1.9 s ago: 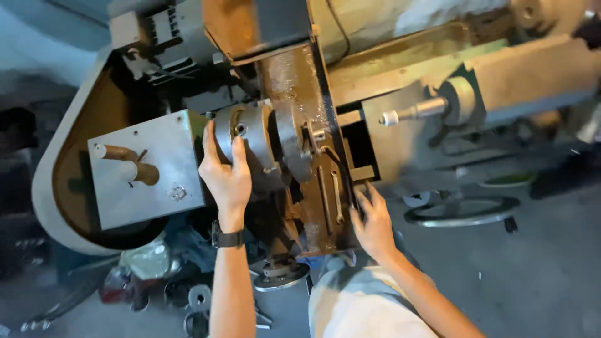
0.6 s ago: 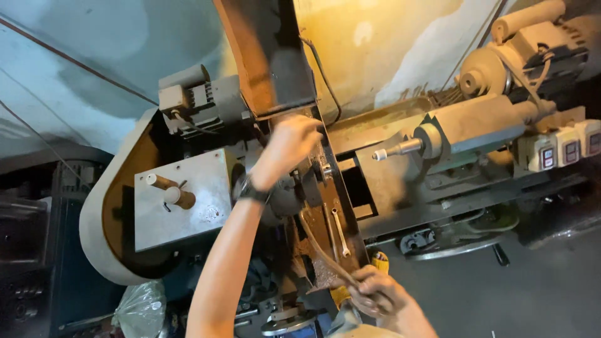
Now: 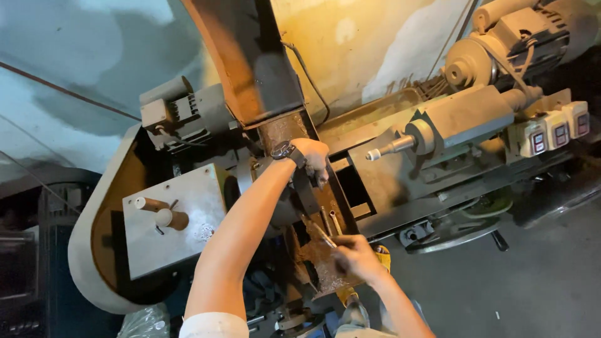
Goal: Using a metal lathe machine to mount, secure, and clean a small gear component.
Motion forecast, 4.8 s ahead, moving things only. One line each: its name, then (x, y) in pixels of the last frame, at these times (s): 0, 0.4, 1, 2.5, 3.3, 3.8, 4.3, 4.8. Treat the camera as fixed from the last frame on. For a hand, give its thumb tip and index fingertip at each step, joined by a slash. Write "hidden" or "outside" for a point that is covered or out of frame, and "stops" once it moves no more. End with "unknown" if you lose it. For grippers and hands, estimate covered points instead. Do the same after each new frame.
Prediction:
bent metal bar: (325, 237) (314, 241) (356, 243) hidden hidden hidden hidden hidden
short steel pin: (321, 178) (325, 174) (327, 161) (430, 280) hidden hidden hidden hidden
roll of brown sandpaper: hidden hidden hidden hidden hidden hidden (367, 243) (376, 330)
left hand: (322, 177)/(316, 175) (332, 175)/(321, 174) (333, 155)/(328, 155) (406, 319)/(393, 305) (371, 314)/(358, 312) (362, 300)/(352, 298) (361, 302)/(357, 297) outside
right hand: (328, 255)/(324, 249) (316, 256)/(306, 248) (368, 265)/(366, 267) (426, 288)/(424, 286) (357, 250)/(358, 245) (352, 214)/(352, 208) (381, 248)/(381, 247) (403, 326)/(388, 298)

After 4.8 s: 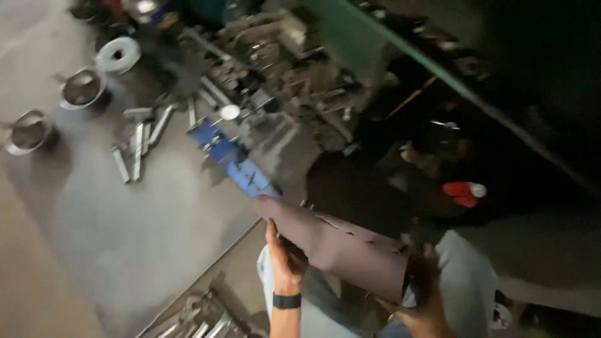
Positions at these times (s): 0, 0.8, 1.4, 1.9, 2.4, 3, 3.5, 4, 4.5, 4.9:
roll of brown sandpaper: (343, 252) (271, 289) (289, 281) (289, 283) (292, 278) (297, 269) (287, 262) (287, 316) (293, 281) (301, 265)
narrow sandpaper strip: hidden hidden hidden hidden hidden hidden hidden (350, 257) (266, 226) (228, 229)
left hand: (273, 224)/(292, 220) (259, 289)/(231, 243) (288, 245)/(285, 242) (293, 236)/(290, 235) (290, 233)/(291, 233) (312, 232)/(307, 231) (311, 242)/(307, 240) (289, 299)/(281, 289) (282, 230)/(275, 243) (245, 216)/(259, 235)
right hand: (375, 300)/(411, 255) (296, 313)/(291, 250) (303, 245)/(300, 238) (326, 239)/(328, 223) (309, 228)/(307, 227) (312, 230)/(315, 223) (315, 232)/(318, 229) (323, 220)/(321, 216) (301, 256)/(301, 220) (325, 304)/(335, 241)

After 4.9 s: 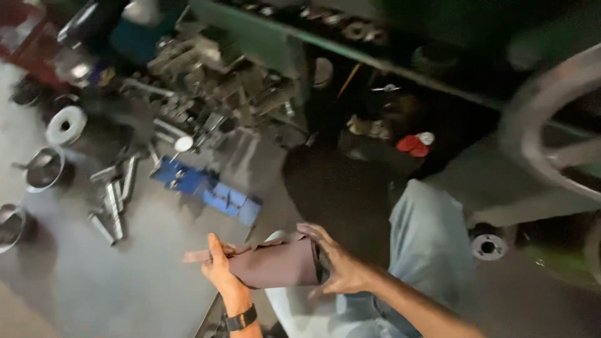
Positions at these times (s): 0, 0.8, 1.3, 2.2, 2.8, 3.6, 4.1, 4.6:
narrow sandpaper strip: (199, 255) (275, 242) (322, 234) hidden hidden hidden hidden hidden
left hand: (212, 238)/(231, 251) (284, 261)/(280, 255) (329, 262)/(331, 261) unknown
right hand: (309, 291)/(300, 231) (433, 78)/(441, 86) (346, 186)/(336, 181) unknown

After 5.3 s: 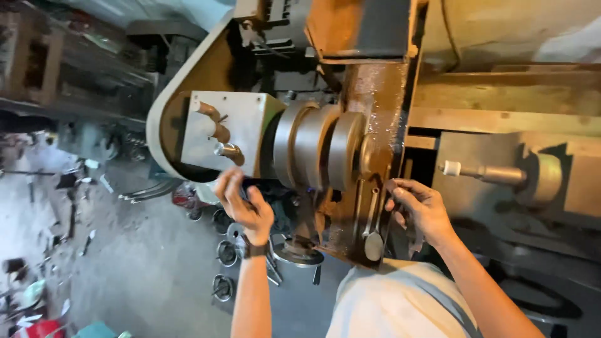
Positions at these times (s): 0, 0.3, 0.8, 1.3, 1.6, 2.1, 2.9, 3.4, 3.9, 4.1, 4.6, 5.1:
narrow sandpaper strip: (415, 239) (416, 232) (417, 219) (418, 205) (417, 206) (413, 205) (415, 211) (416, 210) (414, 210) (410, 208) stops
left hand: (255, 188)/(244, 171) (256, 164)/(224, 140) (256, 156)/(223, 133) (252, 154)/(225, 134) (253, 146)/(226, 132) (253, 145)/(229, 133) (252, 143)/(228, 130) (251, 145)/(226, 133) (254, 143)/(228, 131) (254, 142)/(228, 131) (256, 140)/(230, 132) (252, 137)/(230, 130)
right hand: (399, 191)/(394, 185) (390, 179)/(383, 173) (377, 173)/(376, 167) (381, 178)/(370, 179) (377, 177)/(364, 177) (376, 178)/(358, 168) (377, 182)/(365, 177) (376, 179)/(375, 181) (377, 180)/(371, 181) (376, 181)/(360, 174) (377, 181)/(361, 170) (375, 181)/(367, 179)

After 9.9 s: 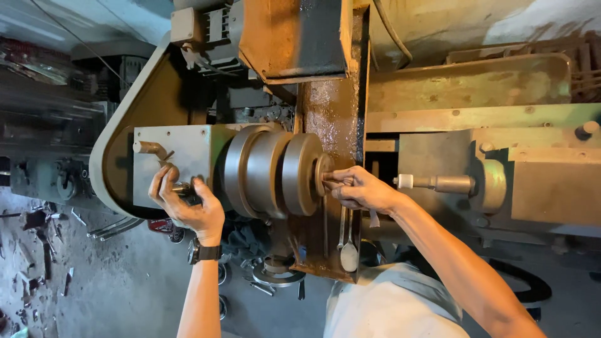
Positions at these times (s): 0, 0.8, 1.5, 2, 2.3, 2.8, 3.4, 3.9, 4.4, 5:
dark grey rag: (244, 239) (244, 239) (244, 239) (244, 239) (244, 239) (244, 239) (244, 239) (244, 239) (244, 239) (100, 272)
left hand: (195, 176)/(176, 168) (196, 176)/(175, 169) (196, 175)/(176, 168) (196, 176)/(176, 169) (197, 177)/(177, 170) (192, 188)/(170, 185) (394, 294)/(405, 270) (380, 282)/(384, 258) (185, 243)/(178, 243) (91, 291)/(80, 287)
right hand: (331, 195)/(328, 196) (334, 195)/(325, 194) (331, 197)/(322, 194) (329, 197)/(339, 201) (329, 198)/(341, 198) (342, 206)/(336, 201) (546, 248)/(545, 250) (565, 213)/(568, 205) (437, 272)/(431, 261) (243, 312)/(236, 300)

